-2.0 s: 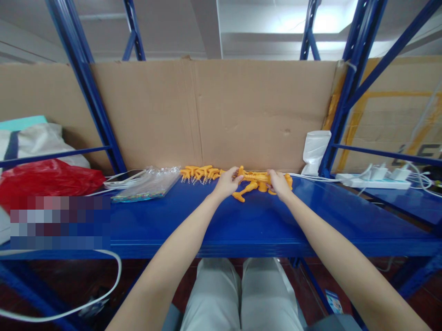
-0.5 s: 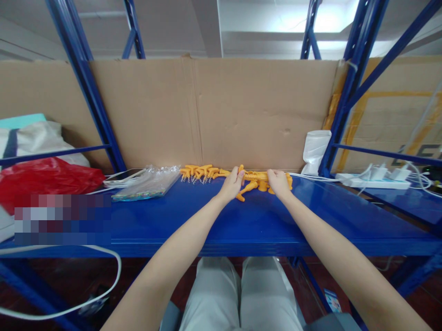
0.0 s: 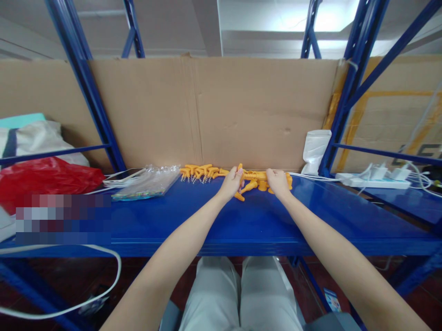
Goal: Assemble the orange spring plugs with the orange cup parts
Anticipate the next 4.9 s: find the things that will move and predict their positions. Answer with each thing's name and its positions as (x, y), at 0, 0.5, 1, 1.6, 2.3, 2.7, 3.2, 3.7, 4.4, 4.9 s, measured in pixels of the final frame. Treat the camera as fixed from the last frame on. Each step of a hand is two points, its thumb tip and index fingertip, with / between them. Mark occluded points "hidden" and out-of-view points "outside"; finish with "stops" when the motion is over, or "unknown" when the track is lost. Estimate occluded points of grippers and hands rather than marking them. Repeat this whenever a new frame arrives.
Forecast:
left hand: (244, 164)/(241, 175) (244, 163)/(240, 174) (242, 163)/(241, 174) (242, 166)/(242, 176) (241, 166)/(239, 173) (246, 166)/(242, 173) (248, 170)/(246, 174) (246, 172)/(247, 175) (245, 168)/(244, 176) (249, 179)/(244, 179)
right hand: (267, 169)/(268, 178) (267, 169)/(268, 177) (265, 168)/(266, 178) (265, 167)/(263, 176) (250, 181)/(256, 183) (253, 183)/(255, 181) (256, 183)/(257, 182) (254, 182)/(255, 182) (256, 180)/(256, 180) (258, 180)/(258, 178)

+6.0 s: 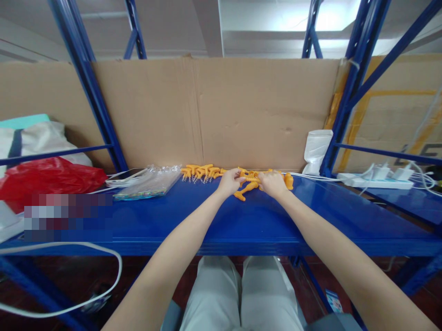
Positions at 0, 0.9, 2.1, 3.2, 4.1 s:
orange cup part: (258, 179) (258, 178) (256, 175) (263, 173) (277, 170)
left hand: (245, 179)/(244, 177) (239, 174)/(242, 175) (239, 174)/(241, 173) (239, 173)/(239, 172) (235, 173)/(236, 171)
right hand: (260, 181)/(260, 179) (256, 180)/(255, 177) (257, 177)/(252, 173) (261, 176)/(261, 169) (274, 172)/(276, 168)

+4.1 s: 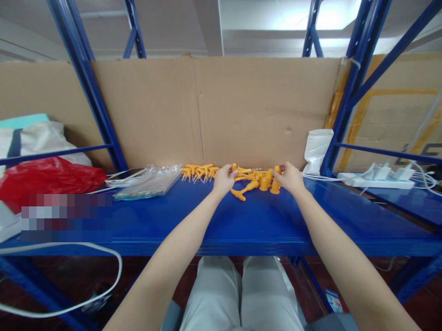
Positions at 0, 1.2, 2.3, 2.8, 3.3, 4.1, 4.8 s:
orange T-handle spring plug: (237, 170) (237, 170) (235, 170) (214, 167) (209, 168) (206, 170) (204, 167)
orange cup part: (277, 170) (272, 179) (271, 183) stops
left hand: (235, 172)/(236, 171) (236, 171)/(236, 171) (235, 169)/(234, 170) (209, 163)/(210, 166) (211, 166)/(208, 166) (208, 177)/(207, 170) (204, 172)/(204, 167)
right hand: (274, 171)/(276, 167) (268, 185)/(267, 179) (274, 186)/(270, 176) (277, 180)/(271, 173) (275, 178)/(271, 172) stops

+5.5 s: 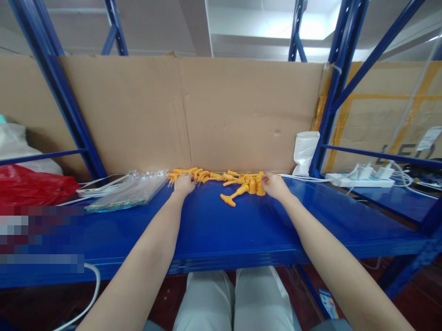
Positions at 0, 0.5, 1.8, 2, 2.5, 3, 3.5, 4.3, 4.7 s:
left hand: (192, 181)/(193, 179) (192, 182)/(194, 181) (198, 179)/(199, 175) (212, 178)/(215, 177) (240, 205)/(238, 197) (234, 200)/(238, 185) (225, 183)/(229, 181) (234, 175)/(236, 174) (234, 174)/(233, 171)
right hand: (265, 182)/(259, 179) (265, 182)/(260, 179) (264, 181)/(259, 179) (264, 181)/(259, 180) (261, 181)/(256, 181) (256, 183)/(252, 182) (254, 185)/(250, 185) (245, 185)/(243, 177) (252, 181)/(248, 175)

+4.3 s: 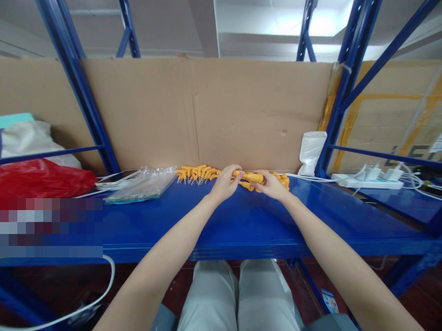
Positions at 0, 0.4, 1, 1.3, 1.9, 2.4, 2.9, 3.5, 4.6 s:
left hand: (241, 172)/(242, 172) (241, 172)/(240, 168) (240, 173)/(238, 177) (237, 174)/(231, 174) (236, 171)/(230, 172) (234, 172)/(230, 171) (238, 175)/(236, 173) (239, 176)/(236, 174) (236, 179)/(236, 179)
right hand: (251, 183)/(249, 175) (258, 179)/(254, 173) (261, 179)/(254, 170) (253, 178)/(252, 172) (252, 175)/(256, 175) (255, 176)/(256, 171) (251, 180)/(252, 176) stops

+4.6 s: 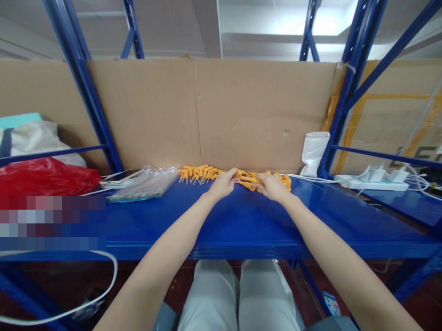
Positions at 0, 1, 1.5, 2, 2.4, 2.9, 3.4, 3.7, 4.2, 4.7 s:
orange T-handle spring plug: (239, 176) (239, 175) (240, 175) (235, 172) (233, 171) (233, 171) (226, 170) (225, 173) (227, 173) (241, 176)
orange cup part: (256, 180) (257, 180) (258, 179) (269, 174) (269, 175) (266, 188) (265, 188) (264, 189) (264, 190) hidden
left hand: (238, 179)/(237, 179) (238, 179)/(236, 180) (241, 179)/(238, 180) (237, 174)/(233, 176) (235, 172)/(231, 173) (235, 172)/(231, 173) (231, 164)/(226, 170) (231, 168)/(226, 170) (231, 173)/(227, 169) (246, 176)/(242, 173)
right hand: (253, 183)/(251, 181) (255, 183)/(253, 179) (259, 182)/(255, 179) (267, 176)/(266, 173) (265, 177)/(267, 177) (265, 190)/(264, 185) (265, 186)/(265, 179) (264, 185)/(265, 180) (264, 181)/(263, 177) (244, 186)/(243, 186)

